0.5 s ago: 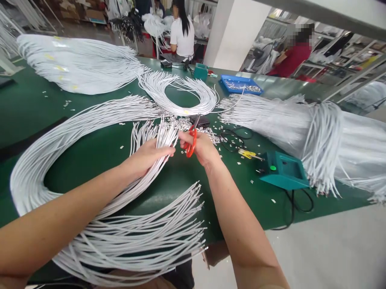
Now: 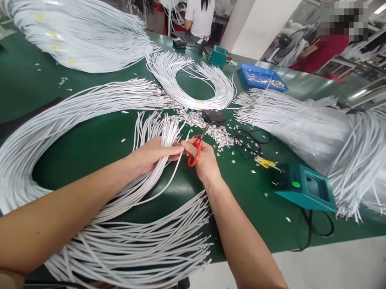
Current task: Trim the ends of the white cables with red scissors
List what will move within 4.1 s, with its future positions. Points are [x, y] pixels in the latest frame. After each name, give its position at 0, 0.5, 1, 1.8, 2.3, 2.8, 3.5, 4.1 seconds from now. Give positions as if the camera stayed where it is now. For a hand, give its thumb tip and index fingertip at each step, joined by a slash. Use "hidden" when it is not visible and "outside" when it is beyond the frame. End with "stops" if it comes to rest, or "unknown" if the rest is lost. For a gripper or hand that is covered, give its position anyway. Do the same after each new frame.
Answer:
red scissors: [197, 148] [201, 149] [199, 150] [187, 156] [188, 155] [189, 155] [195, 151] [200, 148]
bunch of white cables: [160, 161] [162, 166] [156, 162] [157, 164] [156, 163] [155, 161] [158, 169] [158, 166]
left hand: [186, 149]/[181, 149] [188, 160]/[183, 157] [182, 149]/[174, 146] [179, 149]/[172, 145] [178, 148]/[172, 145] [180, 146]/[173, 145] [182, 154]/[174, 152] [183, 152]/[176, 147]
right hand: [182, 141]/[186, 147] [188, 140]/[187, 145] [185, 142]/[186, 146] [181, 152]/[192, 161] [183, 152]/[190, 161] [184, 152]/[192, 161] [182, 147]/[181, 151] [185, 145]/[187, 147]

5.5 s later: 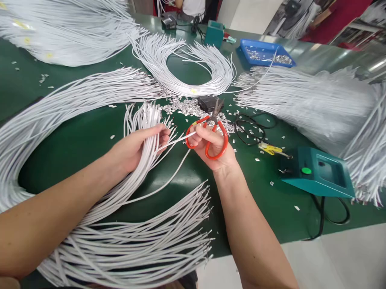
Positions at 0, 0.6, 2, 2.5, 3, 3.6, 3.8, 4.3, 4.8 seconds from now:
red scissors: [209, 134] [194, 138] [183, 148] [182, 147] [197, 140] [191, 141] [193, 140] [194, 139] [196, 136]
bunch of white cables: [148, 154] [155, 162] [148, 161] [148, 162] [148, 162] [151, 166] [151, 166] [150, 165] [149, 161]
left hand: [166, 127]/[166, 130] [182, 145]/[180, 143] [175, 140]/[170, 136] [172, 140]/[171, 139] [175, 139]/[175, 140] [178, 150]/[174, 148] [177, 148]/[173, 148] [177, 147]/[174, 145] [175, 141]/[170, 140]
right hand: [193, 125]/[201, 141] [175, 131]/[178, 137] [176, 143]/[186, 153] [180, 142]/[185, 151] [181, 136]/[181, 140] [174, 137]/[178, 140] [175, 134]/[176, 140] [177, 135]/[178, 136] [182, 127]/[178, 132]

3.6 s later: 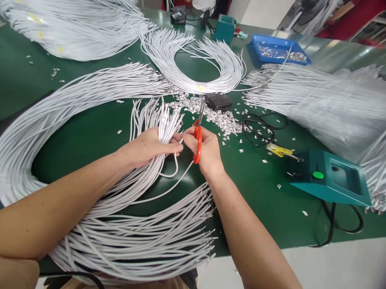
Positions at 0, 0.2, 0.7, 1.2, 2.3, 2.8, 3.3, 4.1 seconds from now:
red scissors: [198, 139] [200, 138] [201, 137] [204, 134] [194, 140] [211, 131] [212, 131] [191, 142]
bunch of white cables: [157, 162] [157, 162] [156, 161] [154, 158] [153, 156] [155, 156] [161, 159] [151, 157]
left hand: [184, 147]/[180, 146] [183, 146]/[179, 145] [184, 145]/[180, 143] [181, 139]/[177, 138] [179, 136]/[181, 129] [181, 134]/[182, 127] [185, 140]/[180, 137] [181, 139]/[172, 133]
right hand: [181, 135]/[185, 138] [182, 131]/[183, 138] [184, 133]/[184, 134] [189, 124]/[185, 129] [195, 138]/[199, 148] [194, 125]/[195, 129] [193, 122]/[194, 133] [185, 142]/[196, 148]

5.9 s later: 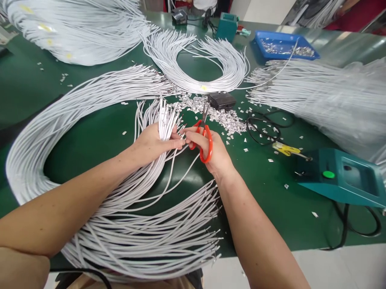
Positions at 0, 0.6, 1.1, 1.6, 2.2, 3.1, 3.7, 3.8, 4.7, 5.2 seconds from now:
red scissors: [204, 137] [211, 132] [221, 130] [204, 135] [193, 143] [192, 143] [206, 139] [208, 136] [202, 138] [206, 136]
left hand: [186, 142]/[176, 137] [183, 141]/[173, 136] [185, 137]/[182, 133] [188, 140]/[177, 138] [181, 135]/[174, 131] [180, 137]/[174, 134] [184, 137]/[173, 132] [186, 139]/[174, 134] [187, 143]/[177, 139] [190, 141]/[182, 139]
right hand: [185, 132]/[182, 135] [193, 121]/[195, 137] [206, 119]/[203, 120] [185, 126]/[186, 131] [189, 140]/[195, 148] [191, 140]/[195, 148] [189, 135]/[190, 138] [190, 131]/[185, 129] [185, 128]/[187, 135] [189, 125]/[190, 137]

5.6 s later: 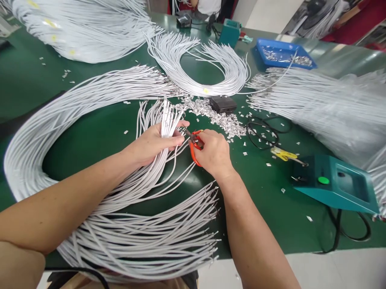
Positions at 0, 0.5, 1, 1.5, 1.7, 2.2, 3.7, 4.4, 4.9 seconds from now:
red scissors: [194, 143] [195, 142] [197, 142] [203, 140] [206, 140] [205, 139] [204, 142] [200, 143] [200, 143]
left hand: [187, 140]/[188, 128] [184, 138]/[184, 131] [185, 139]/[183, 129] [187, 140]/[184, 128] [189, 147]/[189, 134] [189, 145]/[186, 142] [188, 143]/[189, 125] [188, 146]/[188, 130] [186, 147]/[187, 129]
right hand: [195, 141]/[197, 148] [199, 139]/[201, 146] [195, 138]/[200, 146] [191, 135]/[197, 145] [190, 131]/[188, 138] [194, 133]/[191, 132] [194, 135]/[190, 134] [191, 138]/[190, 141] [188, 136]/[188, 140]

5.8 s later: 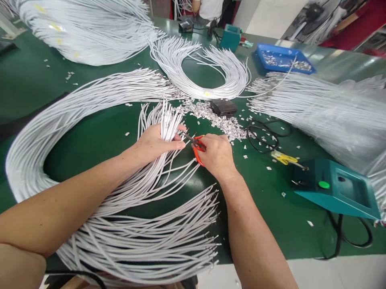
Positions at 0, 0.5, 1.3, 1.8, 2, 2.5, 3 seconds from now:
red scissors: [197, 147] [201, 143] [196, 150] [195, 148] [195, 148] [211, 143] [201, 147]
left hand: [186, 144]/[184, 130] [187, 142]/[184, 126] [185, 142]/[181, 137] [184, 141]/[182, 138] [183, 140]/[182, 137] [189, 145]/[187, 145] [189, 146]/[181, 139]
right hand: [198, 143]/[202, 152] [194, 139]/[206, 151] [188, 146]/[200, 156] [191, 145]/[198, 155] [190, 145]/[199, 155] [192, 137]/[188, 135] [185, 140]/[192, 144]

